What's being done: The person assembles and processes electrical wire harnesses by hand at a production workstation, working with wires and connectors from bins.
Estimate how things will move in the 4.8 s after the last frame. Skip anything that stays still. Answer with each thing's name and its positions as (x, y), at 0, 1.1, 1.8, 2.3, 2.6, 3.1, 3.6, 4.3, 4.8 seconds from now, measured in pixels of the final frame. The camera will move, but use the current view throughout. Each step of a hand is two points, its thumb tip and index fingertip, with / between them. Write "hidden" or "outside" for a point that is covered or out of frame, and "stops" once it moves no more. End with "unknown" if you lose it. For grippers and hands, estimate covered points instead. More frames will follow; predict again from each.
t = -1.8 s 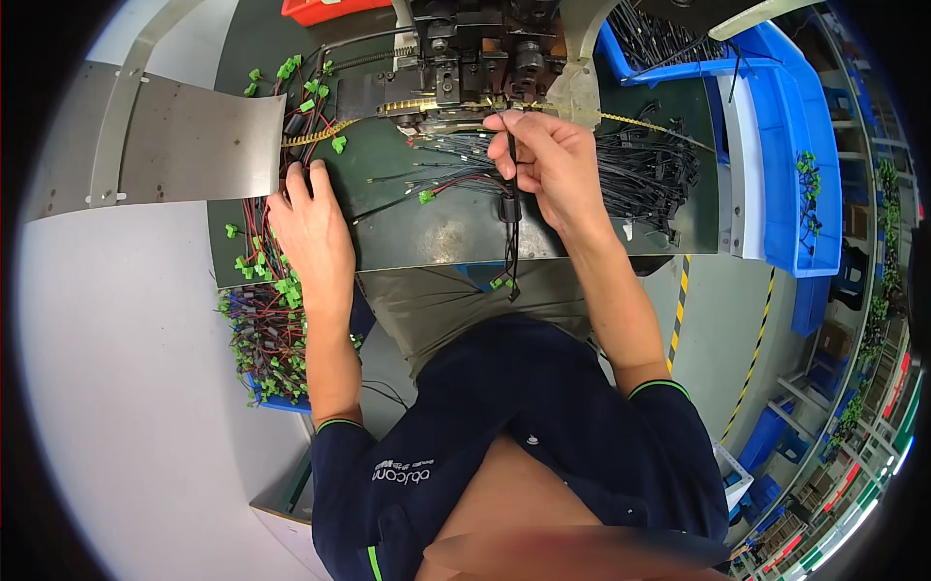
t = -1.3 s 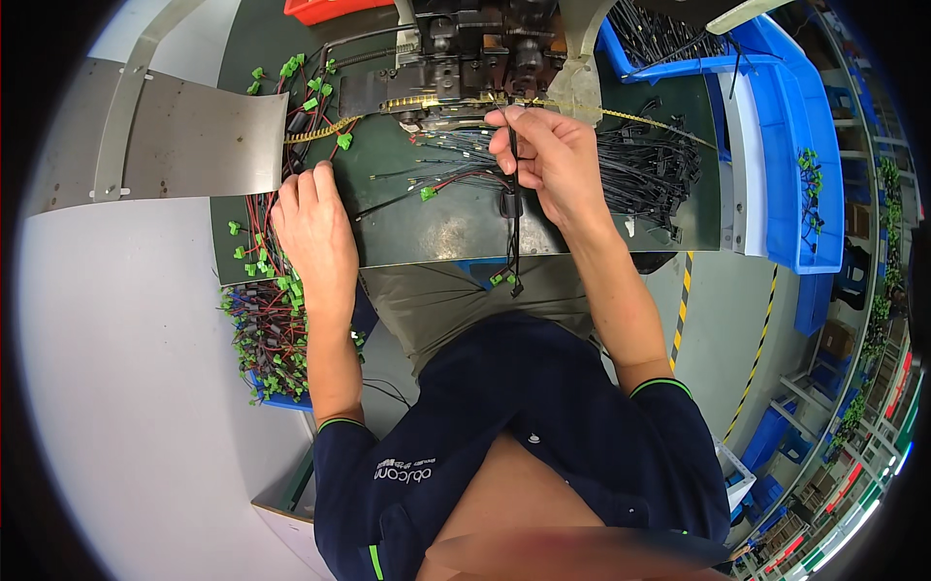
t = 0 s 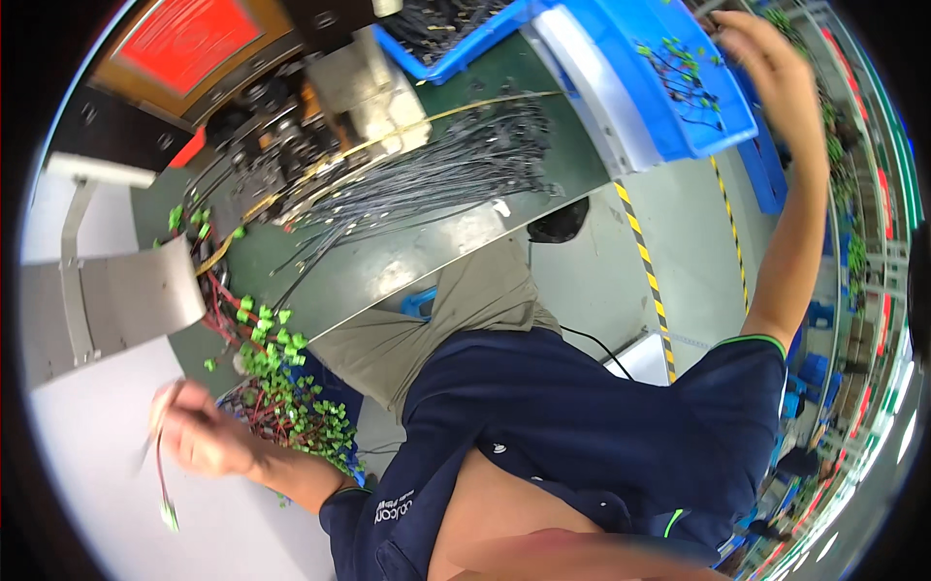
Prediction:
wire harness with green connectors and ferrite core: (163, 428) (278, 398) (308, 399) (216, 518) (342, 368) (356, 302) (361, 301) (370, 299) (367, 291)
black wire with black plug: hidden hidden (587, 72) (455, 248) (418, 267) (394, 277) (382, 291) (368, 290) (369, 295)
left hand: (169, 418)/(172, 380) (262, 394)/(255, 390) (280, 400)/(258, 405) (183, 552)/(178, 554) (308, 366)/(306, 367) (328, 294)/(325, 279) (332, 298)/(328, 283) (346, 299)/(338, 282) (348, 299)/(344, 289)
right hand: (726, 34)/(714, 9) (462, 132)/(449, 123) (592, 80)/(563, 68) (436, 234)/(417, 219) (410, 258)/(398, 254) (395, 282)/(391, 275) (383, 297)/(380, 289) (375, 293)/(371, 283) (373, 296)/(371, 284)

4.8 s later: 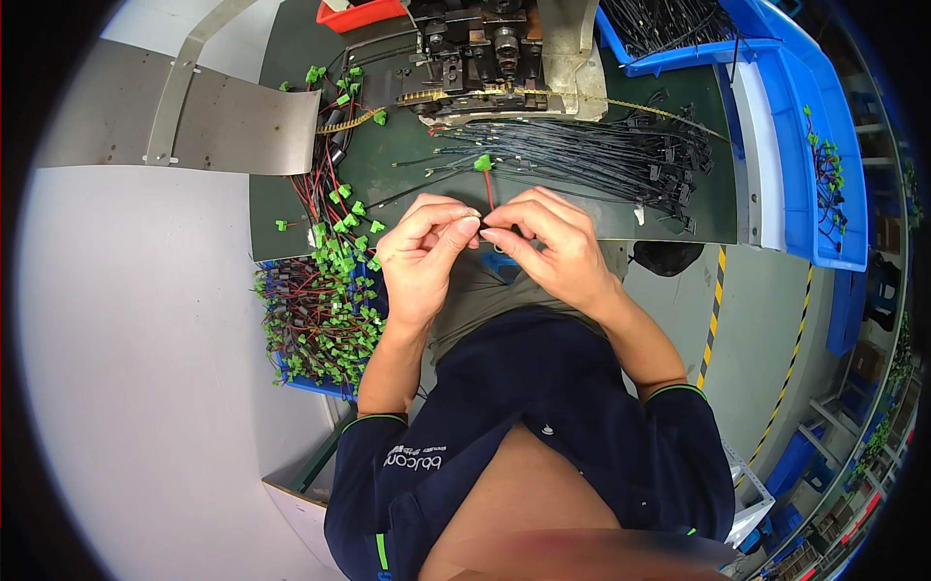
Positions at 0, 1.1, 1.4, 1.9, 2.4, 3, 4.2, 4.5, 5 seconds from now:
wire harness with green connectors and ferrite core: (492, 225) (513, 206) (509, 208) (505, 210) (508, 209) (510, 208) (495, 214) (490, 218) (518, 194)
black wire with black plug: (492, 229) (520, 250) (517, 246) (513, 247) (521, 256) hidden (509, 213) (506, 237) (524, 194)
left hand: (469, 223)/(470, 212) (486, 210)/(489, 190) (485, 215)/(492, 196) (486, 215)/(491, 194) (482, 215)/(478, 193) (500, 223)/(497, 205) (486, 218)/(487, 203) (464, 219)/(457, 203) (262, 196)/(253, 188)
right hand: (495, 232)/(500, 221) (501, 214)/(489, 218) (504, 216)/(491, 222) (502, 219)/(492, 227) (506, 209)/(494, 210) (513, 227)/(500, 222) (497, 221)/(498, 238) (494, 182)/(483, 194) (521, 106)/(506, 122)

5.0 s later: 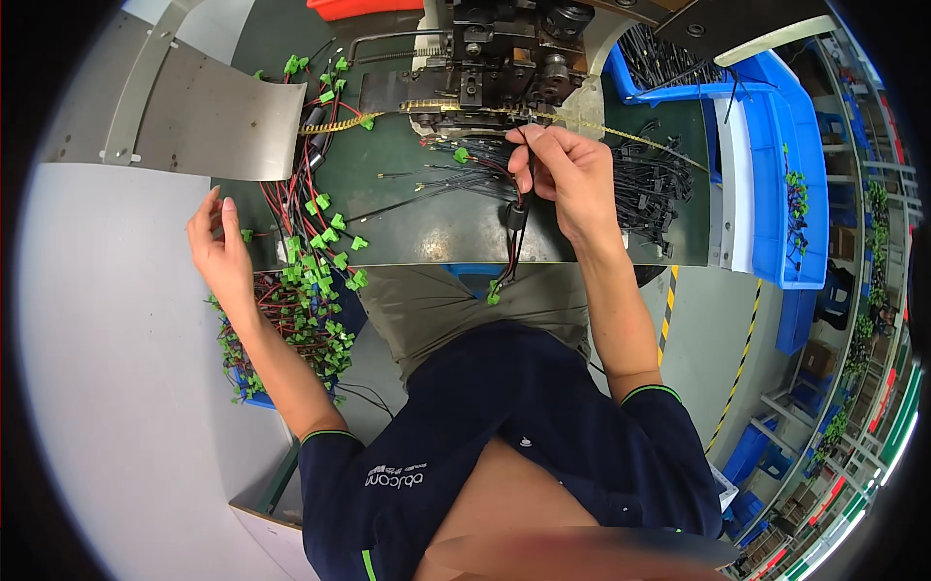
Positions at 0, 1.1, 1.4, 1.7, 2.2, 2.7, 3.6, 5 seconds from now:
wire harness with green connectors and ferrite core: (516, 218) (514, 211) (594, 239) (823, 362) hidden hidden hidden hidden
black wire with black plug: (522, 218) (520, 218) (690, 290) (815, 365) hidden hidden hidden hidden
wire harness with green connectors and ferrite core: hidden (208, 256) (196, 302) (249, 377) (438, 284) (418, 252) (427, 259) (488, 260)
black wire with black plug: hidden hidden hidden hidden hidden hidden (755, 147) (498, 249)
left hand: (227, 201)/(216, 190) (178, 214)/(164, 202) (165, 288)/(173, 260) (224, 346)/(235, 316) (439, 281)/(435, 279) (413, 234)/(404, 221) (405, 234)/(400, 227) (471, 241)/(471, 224)
right hand: (529, 128)/(509, 142) (525, 121)/(501, 130) (611, 207)/(584, 224) (889, 316)/(875, 299) (665, 199)/(668, 185) (601, 175)/(603, 166) (767, 142)/(750, 126) (499, 252)/(501, 242)

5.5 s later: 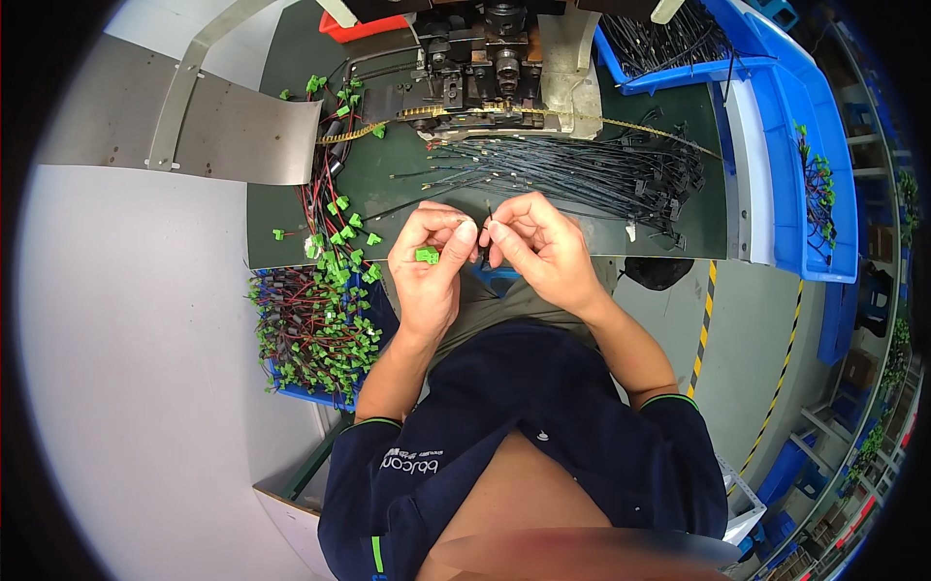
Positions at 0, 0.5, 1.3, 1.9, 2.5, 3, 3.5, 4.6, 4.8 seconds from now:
wire harness with green connectors and ferrite core: (479, 253) (485, 250) (497, 249) (510, 251) (510, 278) (502, 265) (500, 269) (510, 281) (514, 277)
black wire with black plug: (487, 232) (494, 233) (506, 245) (519, 237) (506, 242) (517, 228) (511, 259) hidden hidden
left hand: (472, 233)/(466, 227) (481, 239)/(474, 233) (479, 228)/(479, 217) (499, 266)/(494, 239) (484, 230)/(465, 233) (501, 232)/(504, 210) (495, 231)/(504, 219) (507, 238)/(510, 224) (504, 234)/(501, 226)
right hand: (490, 235)/(490, 223) (489, 236)/(484, 239) (499, 233)/(491, 227) (510, 222)/(494, 225) (504, 252)/(499, 249) (503, 237)/(497, 235) (504, 239)/(496, 253) (506, 248)/(498, 255) (506, 248)/(500, 257)

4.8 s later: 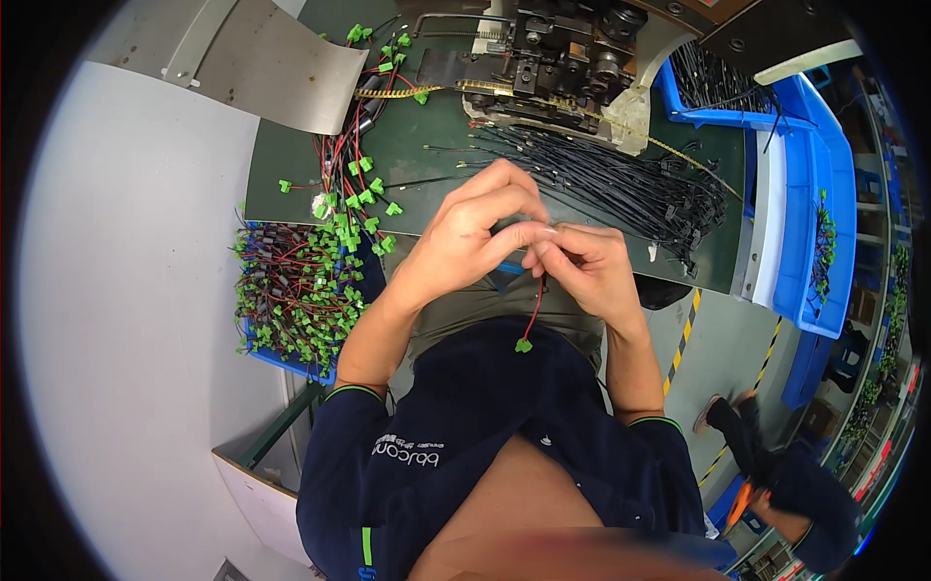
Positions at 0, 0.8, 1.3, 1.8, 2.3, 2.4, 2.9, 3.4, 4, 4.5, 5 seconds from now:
wire harness with green connectors and ferrite core: (543, 276) (558, 212) (557, 206) (556, 206) (568, 228) (619, 272) (891, 290) hidden hidden hidden hidden
black wire with black plug: hidden (548, 214) (547, 210) (547, 210) (561, 233) (605, 282) (856, 288) (906, 316) hidden hidden hidden
wire harness with green connectors and ferrite core: hidden hidden hidden hidden (215, 211) (157, 242) (339, 245) (376, 223) (466, 240) (483, 236) (503, 237)
black wire with black plug: hidden hidden hidden hidden hidden hidden hidden hidden hidden (676, 166) (593, 246)
left hand: (543, 232)/(542, 222) (290, 145)/(287, 138) (316, 126)/(308, 119) (300, 111)/(299, 103) (184, 172)/(196, 177) (158, 224)/(164, 220) (312, 220)/(320, 201) (358, 216)/(369, 207) (439, 224)/(448, 204) (450, 211)/(465, 201) (478, 213)/(481, 198)
right hand: (538, 246)/(529, 253) (575, 128)/(554, 133) (572, 124)/(549, 124) (572, 126)/(548, 123) (599, 152)/(572, 158) (676, 215)/(646, 215) (907, 292)/(903, 272) unknown

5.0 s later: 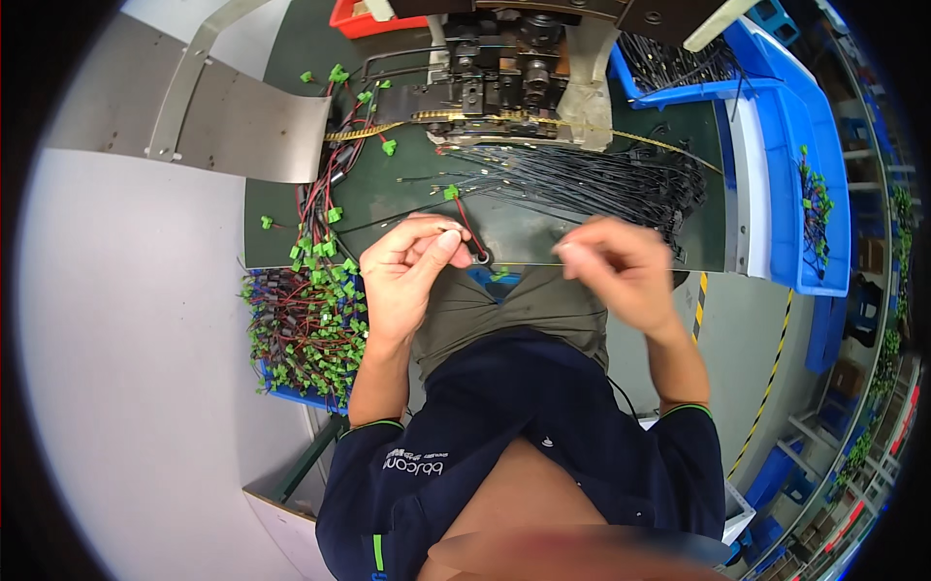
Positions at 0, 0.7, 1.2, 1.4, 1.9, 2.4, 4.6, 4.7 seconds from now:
wire harness with green connectors and ferrite core: (479, 254) (477, 254) (482, 256) (484, 255) (493, 261) (502, 299) (507, 244) (506, 244)
black wire with black plug: (564, 250) (499, 267) (494, 258) (491, 258) (501, 288) (514, 293) (516, 257) (515, 257)
left hand: (451, 235)/(452, 221) (453, 239)/(456, 222) (463, 249)/(463, 233) (471, 255)/(469, 242) (485, 265)/(481, 254) (508, 310)/(504, 297) (486, 238)/(491, 227) (479, 234)/(484, 225)
right hand: (571, 250)/(567, 247) (499, 273)/(500, 263) (495, 266)/(498, 254) (495, 267)/(499, 257) (496, 258)/(503, 256) (514, 299)/(492, 303) (509, 240)/(494, 256) (511, 236)/(494, 251)

